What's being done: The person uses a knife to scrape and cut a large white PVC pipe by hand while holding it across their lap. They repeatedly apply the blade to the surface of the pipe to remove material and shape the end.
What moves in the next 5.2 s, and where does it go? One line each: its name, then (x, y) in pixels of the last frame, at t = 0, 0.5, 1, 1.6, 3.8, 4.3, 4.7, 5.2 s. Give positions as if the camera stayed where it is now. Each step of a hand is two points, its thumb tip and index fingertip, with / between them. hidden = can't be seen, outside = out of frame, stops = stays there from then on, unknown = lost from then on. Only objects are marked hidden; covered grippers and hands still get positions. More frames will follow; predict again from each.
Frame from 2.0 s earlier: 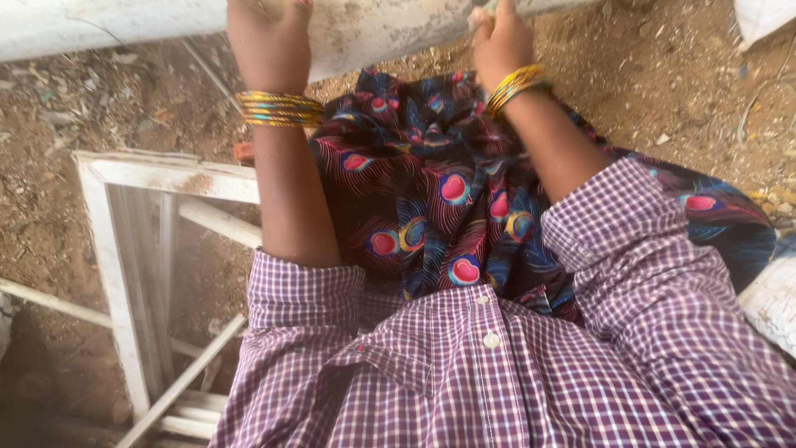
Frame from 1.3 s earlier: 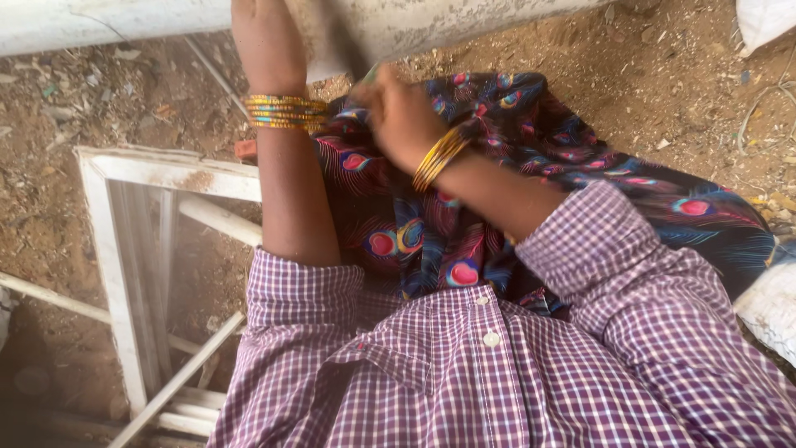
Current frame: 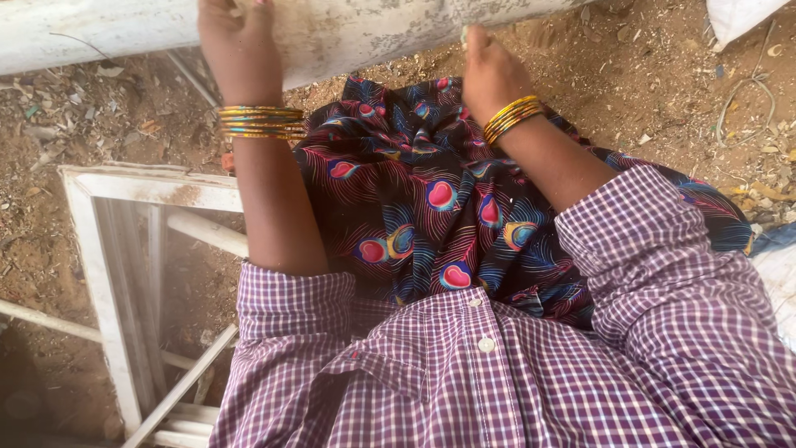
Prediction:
short weathered white PVC pipe: (410, 17) (424, 4) (433, 1) outside (445, 16) (438, 9) (432, 3) outside
knife with green handle: hidden hidden (470, 14) hidden hidden (480, 18) (491, 2) outside
left hand: outside outside outside outside/(241, 2) outside/(223, 0) unknown
right hand: (487, 59)/(489, 42) (487, 43)/(488, 32) (485, 35)/(490, 23) (494, 24)/(500, 23) (451, 64)/(464, 35) (485, 54)/(496, 23) (528, 8)/(539, 4) (505, 19)/outside

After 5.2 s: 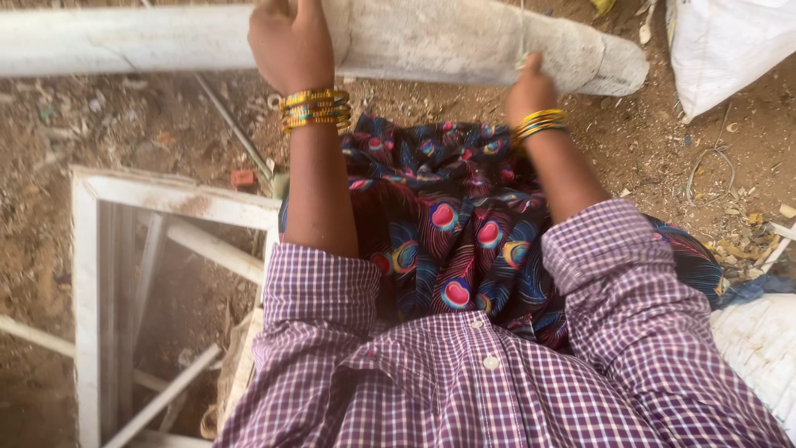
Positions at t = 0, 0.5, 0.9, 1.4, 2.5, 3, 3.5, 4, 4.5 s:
short weathered white PVC pipe: (460, 42) (468, 45) (460, 46) (473, 44) (480, 38) (476, 44) (482, 47) (478, 50) (473, 50)
knife with green handle: (522, 44) (539, 64) hidden hidden (557, 73) (585, 73) (614, 74) (610, 72) (518, 53)
left hand: outside/(298, 21) outside/(302, 25) outside/(288, 25) outside/(291, 2) outside/(290, 12) stops
right hand: (519, 73)/(537, 49) (540, 77)/(549, 69) (520, 84)/(527, 73) (518, 85)/(525, 80) (555, 86)/(562, 79) (523, 80)/(523, 89) (591, 93)/(587, 91) (589, 86)/(588, 91) (536, 78)/(542, 87)

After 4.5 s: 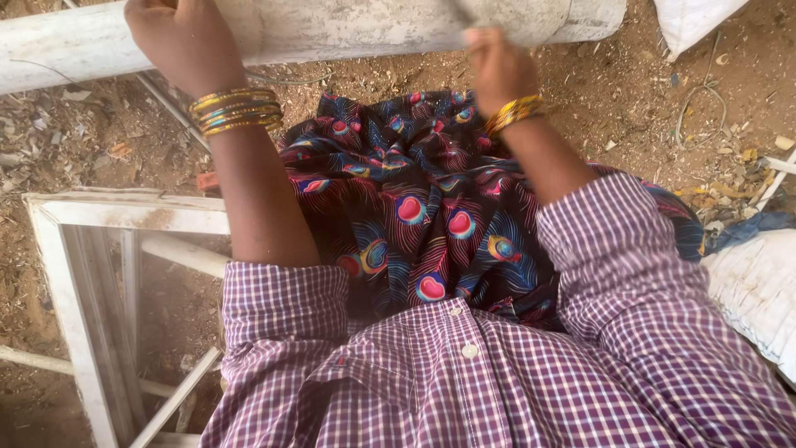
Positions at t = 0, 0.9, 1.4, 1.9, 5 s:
knife with green handle: (460, 15) (419, 36) (426, 39) (433, 26) hidden
left hand: outside/(187, 10) outside/(191, 13) outside/(196, 15) outside/(202, 30) outside/(193, 19)
right hand: (482, 40)/(492, 48) (445, 56)/(450, 73) (442, 54)/(446, 71) (447, 41)/(448, 50) (512, 5)/(512, 32)

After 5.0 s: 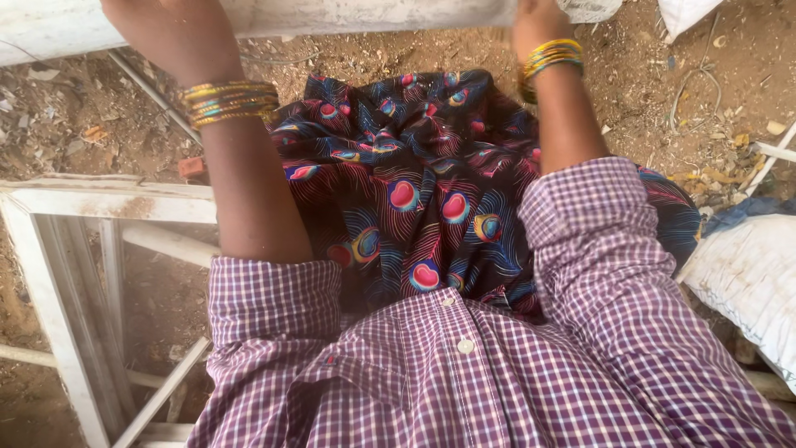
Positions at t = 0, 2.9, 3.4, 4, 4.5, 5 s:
short weathered white PVC pipe: (398, 11) hidden hidden outside (415, 1) (417, 3)
knife with green handle: hidden (329, 45) (409, 10) hidden hidden hidden
right hand: outside/(515, 15) (361, 55)/(376, 42) (382, 29)/(386, 29) (480, 1)/(485, 35) (518, 13)/(514, 30) (507, 13)/(505, 36)

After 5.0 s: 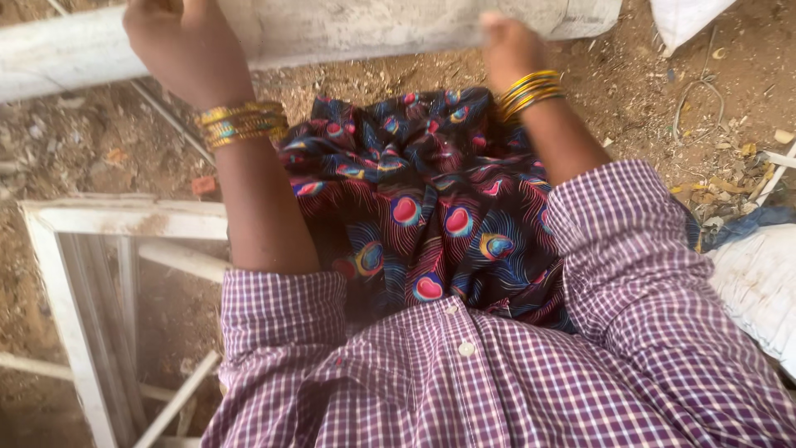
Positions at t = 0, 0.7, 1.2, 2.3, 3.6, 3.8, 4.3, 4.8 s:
short weathered white PVC pipe: (398, 22) (390, 20) (381, 26) (380, 5) (393, 19) stops
knife with green handle: hidden (383, 43) (349, 48) outside (363, 30) (356, 52) (338, 47) (378, 40)
left hand: outside/(192, 15) (180, 2)/(179, 21) outside/(181, 40) outside/(207, 12) outside/(212, 28) outside/(211, 27) outside/(210, 32) outside/(214, 37)
right hand: (491, 25)/(492, 47) (417, 61)/(417, 66) (391, 76)/(392, 81) (430, 9)/(439, 38) (370, 47)/(371, 54) (373, 64)/(374, 69) (380, 80)/(382, 84) (412, 71)/(413, 75)

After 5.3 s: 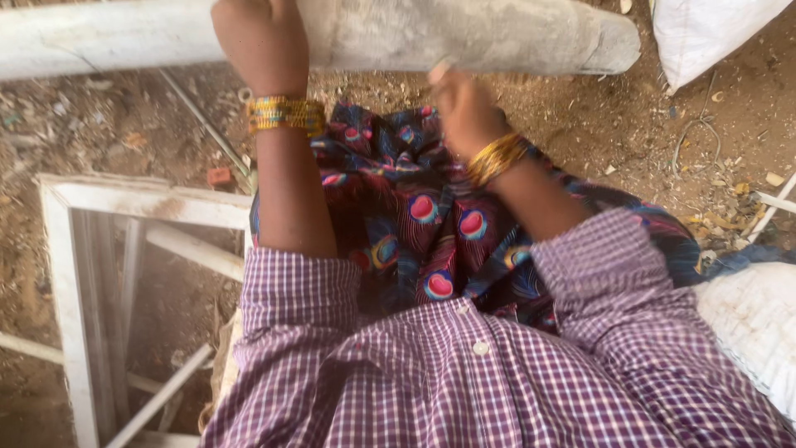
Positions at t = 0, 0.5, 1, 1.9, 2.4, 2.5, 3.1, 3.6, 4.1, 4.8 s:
knife with green handle: (443, 60) hidden hidden hidden (575, 34) (552, 35) (453, 37) (465, 61) hidden hidden
left hand: outside/(270, 20) outside/(263, 11) outside/(259, 18) outside outside outside outside/(254, 10) outside outside/(256, 19) outside/(262, 14)
right hand: (462, 75)/(459, 84) (469, 78)/(465, 79) (483, 70)/(477, 74) (579, 33)/(568, 54) (566, 33)/(555, 66) (516, 60)/(510, 72) (485, 70)/(480, 71) (484, 71)/(482, 82) (475, 81)/(473, 94) (513, 50)/(509, 60)

